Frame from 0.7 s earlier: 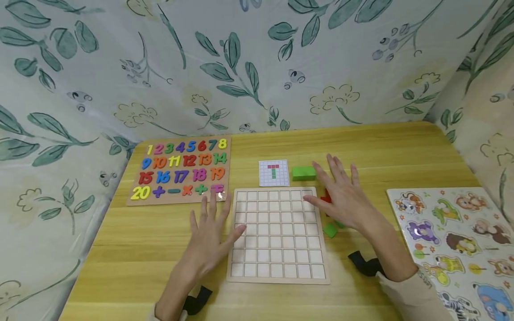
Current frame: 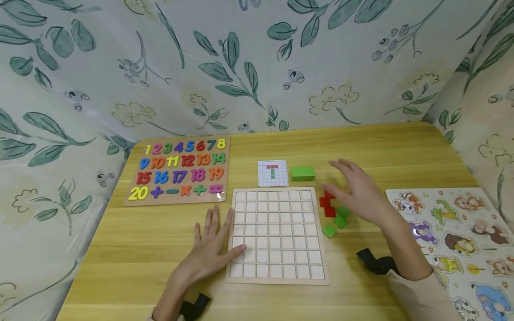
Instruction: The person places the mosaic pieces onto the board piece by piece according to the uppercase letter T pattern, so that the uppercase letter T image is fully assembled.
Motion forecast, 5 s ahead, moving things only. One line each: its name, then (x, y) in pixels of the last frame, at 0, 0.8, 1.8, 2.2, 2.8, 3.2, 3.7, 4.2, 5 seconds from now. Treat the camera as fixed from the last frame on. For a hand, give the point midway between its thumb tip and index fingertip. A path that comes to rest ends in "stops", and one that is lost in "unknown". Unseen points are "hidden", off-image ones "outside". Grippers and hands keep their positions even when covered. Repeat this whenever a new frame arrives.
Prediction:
red square tile: (328, 193) (328, 193) (329, 192) (331, 192) (322, 187) (295, 198) (285, 204) stops
left hand: (241, 226) (241, 246) unknown
right hand: (330, 174) (337, 190) (336, 194) (337, 194) (328, 189) (302, 201) (292, 207) stops

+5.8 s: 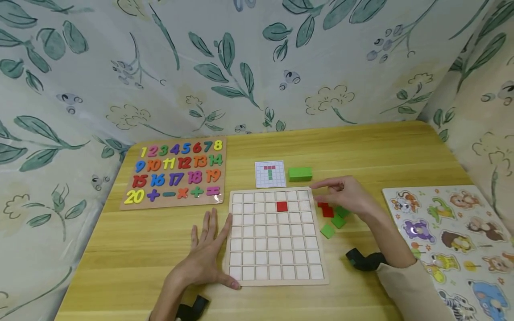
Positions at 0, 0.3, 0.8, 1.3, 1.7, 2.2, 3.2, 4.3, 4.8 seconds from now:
red square tile: (322, 204) (322, 204) (322, 199) (322, 195) (322, 194) (317, 192) (272, 206) stops
right hand: (317, 193) (328, 195) (326, 198) (329, 196) (329, 197) (324, 195) (277, 209) stops

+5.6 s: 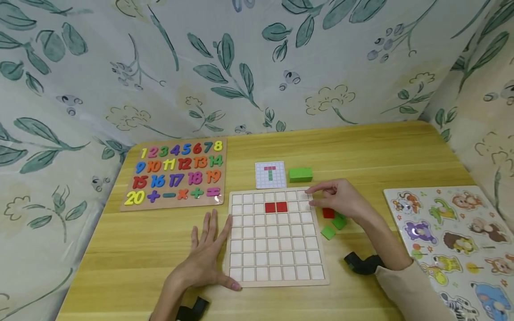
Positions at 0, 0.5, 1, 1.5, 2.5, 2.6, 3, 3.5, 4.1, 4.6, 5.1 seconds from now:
red square tile: (328, 213) (328, 213) (327, 211) (324, 207) (282, 204) (275, 205) (263, 207) (258, 208) stops
right hand: (313, 200) (328, 208) (329, 213) (330, 208) (289, 205) (282, 207) (267, 210) (262, 211) (262, 211) (266, 205) (313, 196)

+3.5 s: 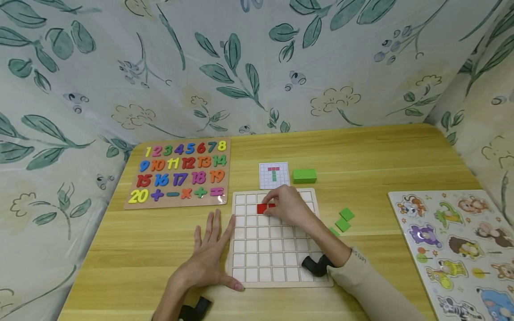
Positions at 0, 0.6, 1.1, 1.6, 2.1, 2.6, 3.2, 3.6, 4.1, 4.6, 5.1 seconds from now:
green square tile: (347, 214) (347, 214) (347, 214) (347, 214) (347, 214) (345, 212) (337, 204) (337, 204) (337, 203) (332, 198) (310, 199)
right hand: (266, 211) (266, 211) (270, 206) (317, 197) (349, 206) (349, 208) (343, 204) (343, 205) (343, 205) (340, 199) (318, 201)

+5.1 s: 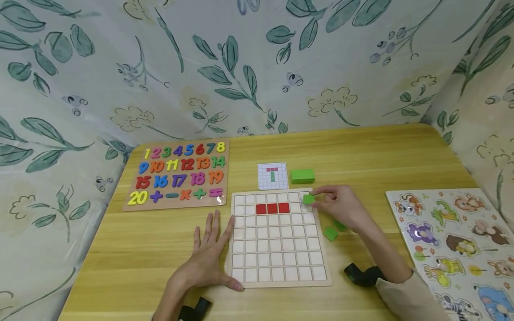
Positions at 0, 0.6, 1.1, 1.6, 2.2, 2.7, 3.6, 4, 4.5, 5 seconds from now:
green square tile: (308, 199) (276, 216) (273, 218) stops
green square tile: (341, 226) (341, 226) (341, 226) (341, 226) (341, 226) (341, 225) (341, 224) (338, 222) (333, 213) (308, 208)
right hand: (316, 201) (282, 218) (278, 222) (278, 223) (278, 224) (301, 207) (344, 224) (344, 224) (338, 213) (312, 211)

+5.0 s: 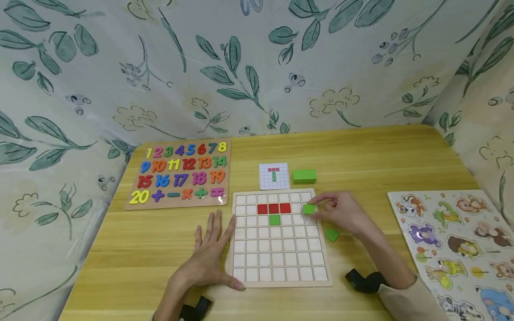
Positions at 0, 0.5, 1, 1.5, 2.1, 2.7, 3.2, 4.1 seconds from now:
green square tile: (309, 209) (278, 229) stops
green square tile: (332, 235) (332, 235) (332, 235) (332, 235) (332, 235) (332, 235) (330, 236) (286, 243)
right hand: (314, 211) (283, 232) (279, 236) (279, 236) (312, 221) (335, 235) (337, 238) (293, 246)

